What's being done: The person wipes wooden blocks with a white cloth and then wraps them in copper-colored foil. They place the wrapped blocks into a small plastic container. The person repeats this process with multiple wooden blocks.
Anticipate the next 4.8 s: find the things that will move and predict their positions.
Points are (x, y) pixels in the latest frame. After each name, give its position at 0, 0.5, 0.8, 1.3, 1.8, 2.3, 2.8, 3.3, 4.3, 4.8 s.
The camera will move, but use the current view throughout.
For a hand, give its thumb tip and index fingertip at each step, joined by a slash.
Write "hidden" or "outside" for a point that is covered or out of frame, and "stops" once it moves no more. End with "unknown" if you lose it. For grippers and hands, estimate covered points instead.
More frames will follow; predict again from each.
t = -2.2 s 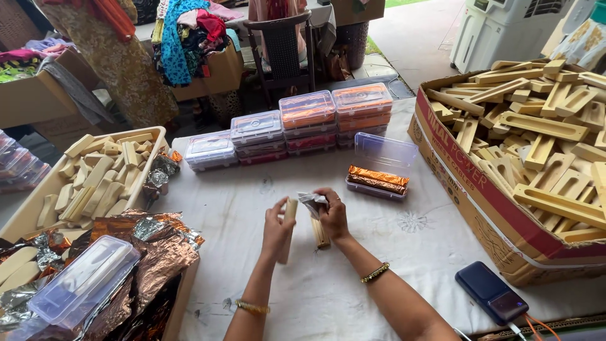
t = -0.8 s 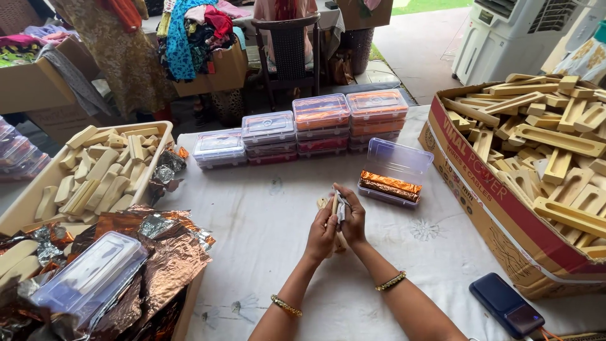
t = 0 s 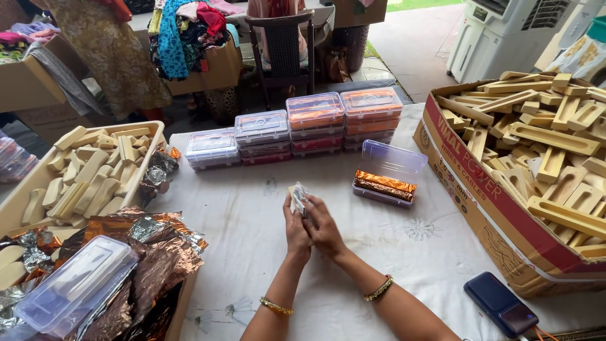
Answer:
white cloth: (298, 199) (311, 216) (317, 216) (324, 208) (325, 214) (328, 220) (333, 221) (333, 221) (317, 227) (351, 199)
grooved wooden block: (292, 194) (289, 219) (288, 220) stops
grooved wooden block: (329, 232) (329, 232) (329, 232) (332, 211) (338, 222) (326, 220) (325, 213) (311, 209) (300, 199) (341, 214)
left hand: (296, 209)/(291, 194) (283, 218)/(280, 200) (305, 217)/(303, 197) (325, 220)/(320, 205) (311, 214)/(304, 205) (307, 212)/(304, 204) (309, 211)/(307, 205) (307, 210)/(306, 203) (302, 212)/(297, 199) (349, 225)/(344, 209)
right hand: (302, 219)/(300, 196) (311, 230)/(317, 208) (318, 232)/(319, 204) (325, 222)/(326, 191) (323, 222)/(327, 202) (331, 216)/(330, 205) (336, 213)/(338, 200) (333, 215)/(324, 206) (317, 218)/(309, 210) (343, 201)/(344, 184)

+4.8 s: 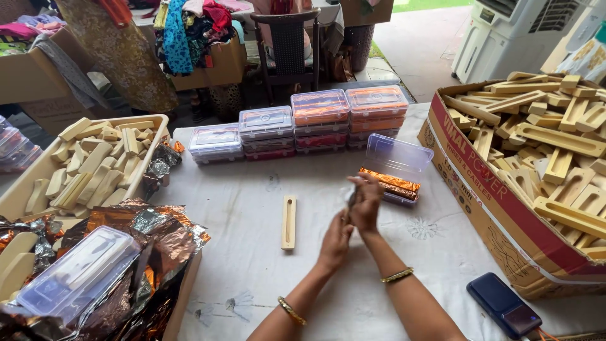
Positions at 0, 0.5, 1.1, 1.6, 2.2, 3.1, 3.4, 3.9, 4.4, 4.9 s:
white cloth: (352, 199) (349, 201) (344, 204) (321, 215) (353, 197) (365, 190) (337, 199) (330, 206) (355, 195) (300, 224)
grooved wooden block: (347, 214) (297, 189) (331, 196) (306, 190) (337, 198) (351, 208) (330, 206) (326, 192) (341, 207) (287, 189)
left hand: (350, 225)/(345, 208) (291, 204)/(296, 192) (328, 211)/(330, 196) (309, 203)/(303, 188) (337, 214)/(334, 197) (348, 220)/(351, 206) (329, 210)/(330, 196) (322, 208)/(321, 193) (345, 221)/(339, 201) (286, 198)/(281, 185)
right hand: (345, 201)/(346, 183) (306, 213)/(298, 197) (338, 201)/(340, 193) (314, 214)/(312, 201) (347, 192)/(351, 186) (360, 190)/(356, 176) (334, 199)/(336, 180) (325, 207)/(332, 184) (360, 185)/(343, 180) (301, 225)/(295, 196)

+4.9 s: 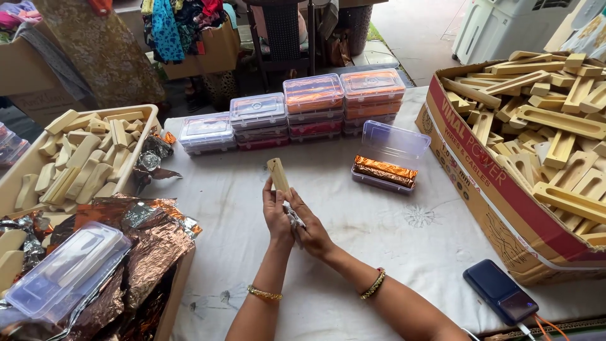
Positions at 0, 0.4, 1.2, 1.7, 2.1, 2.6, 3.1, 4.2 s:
white cloth: (294, 217) (339, 187) (299, 210) (301, 208) (333, 187) (295, 221) (324, 228) (337, 215)
grooved wooden block: (278, 216) (278, 216) (278, 216) (278, 216) (278, 216) (278, 216) (284, 198) (288, 203)
grooved wooden block: (280, 181) (326, 222) (271, 196) (284, 188) (327, 207) (269, 187) (307, 194) (297, 197)
left hand: (279, 191)/(274, 177) (326, 204)/(330, 195) (282, 195)/(275, 186) (287, 194)/(304, 193) (327, 205)/(334, 210) (267, 190)/(276, 181) (298, 192)/(292, 184) (289, 194)/(285, 179)
right hand: (295, 218)/(289, 188) (340, 180)/(341, 164) (303, 211)/(295, 198) (300, 207)/(294, 199) (329, 183)/(334, 180) (300, 220)/(292, 215) (303, 205)/(306, 179) (299, 212)/(299, 185)

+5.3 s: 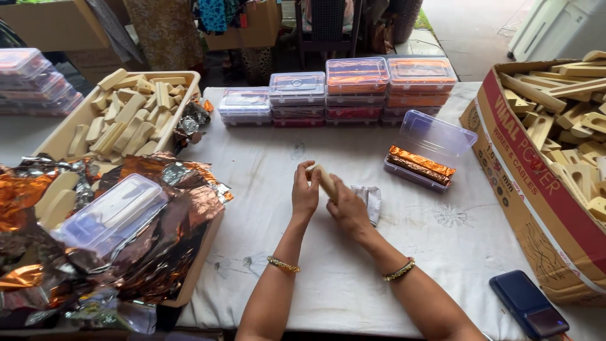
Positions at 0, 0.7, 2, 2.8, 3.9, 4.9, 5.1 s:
grooved wooden block: (323, 185) (183, 187) (292, 176) (378, 161) (428, 213) (308, 193) (310, 195)
grooved wooden block: (328, 183) (232, 171) (311, 166) (370, 164) (382, 199) (315, 188) (317, 190)
copper foil sheet: (186, 210) (191, 214) (253, 200) (307, 187) (348, 162) (312, 167) (309, 170)
left hand: (317, 169)/(314, 163) (189, 211)/(176, 189) (232, 225)/(205, 188) (326, 174)/(328, 168) (323, 173)/(333, 169) (303, 207)/(310, 202) (302, 203)/(307, 197)
right hand: (328, 200)/(333, 174) (227, 197)/(235, 183) (302, 197)/(307, 179) (355, 189)/(362, 168) (368, 190)/(389, 183) (333, 205)/(324, 182) (333, 205)/(322, 183)

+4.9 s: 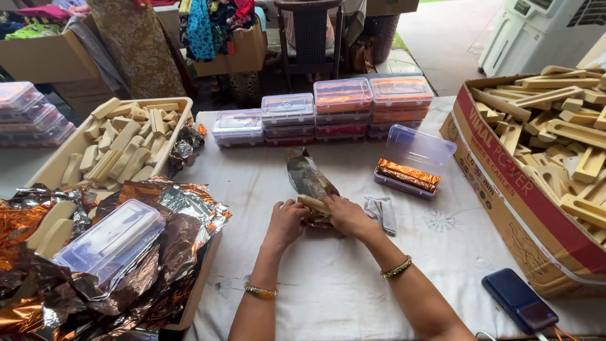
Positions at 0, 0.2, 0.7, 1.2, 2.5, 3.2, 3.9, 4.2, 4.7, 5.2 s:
copper foil sheet: (310, 182) (307, 185) (308, 185) (314, 182) (314, 183) (312, 185) (319, 192) stops
left hand: (303, 221)/(310, 216) (301, 218)/(306, 211) (292, 222)/(303, 191) (294, 219)/(302, 199) (294, 206)/(294, 203) stops
right hand: (331, 218)/(321, 196) (332, 217)/(320, 197) (332, 214)/(320, 199) (336, 216)/(333, 201) (340, 204)/(340, 192) (340, 206)/(340, 192) (342, 196)/(344, 199) (342, 199)/(346, 201) (345, 203)/(348, 205) (328, 215)/(329, 207)

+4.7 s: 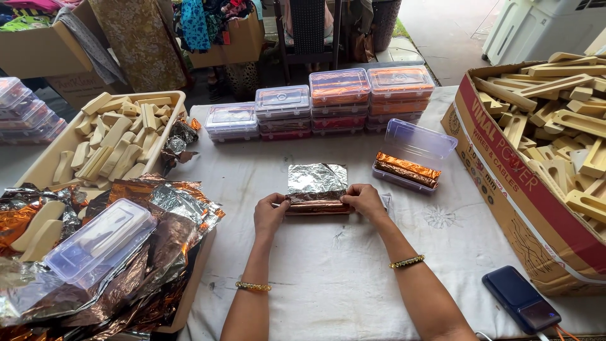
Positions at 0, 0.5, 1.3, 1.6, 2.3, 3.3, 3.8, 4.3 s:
left hand: (289, 200)/(288, 202) (289, 200)/(288, 200) (293, 199)/(291, 200) (300, 215)/(294, 203) (298, 204)/(293, 199) (293, 193)/(290, 194) (297, 206)/(291, 195) (290, 202)/(286, 200)
right hand: (342, 198)/(346, 200) (325, 211)/(326, 203) (331, 214)/(330, 202) (333, 213)/(332, 200) (338, 207)/(336, 197) (339, 207)/(338, 195) (337, 204)/(336, 190) (336, 204)/(336, 190)

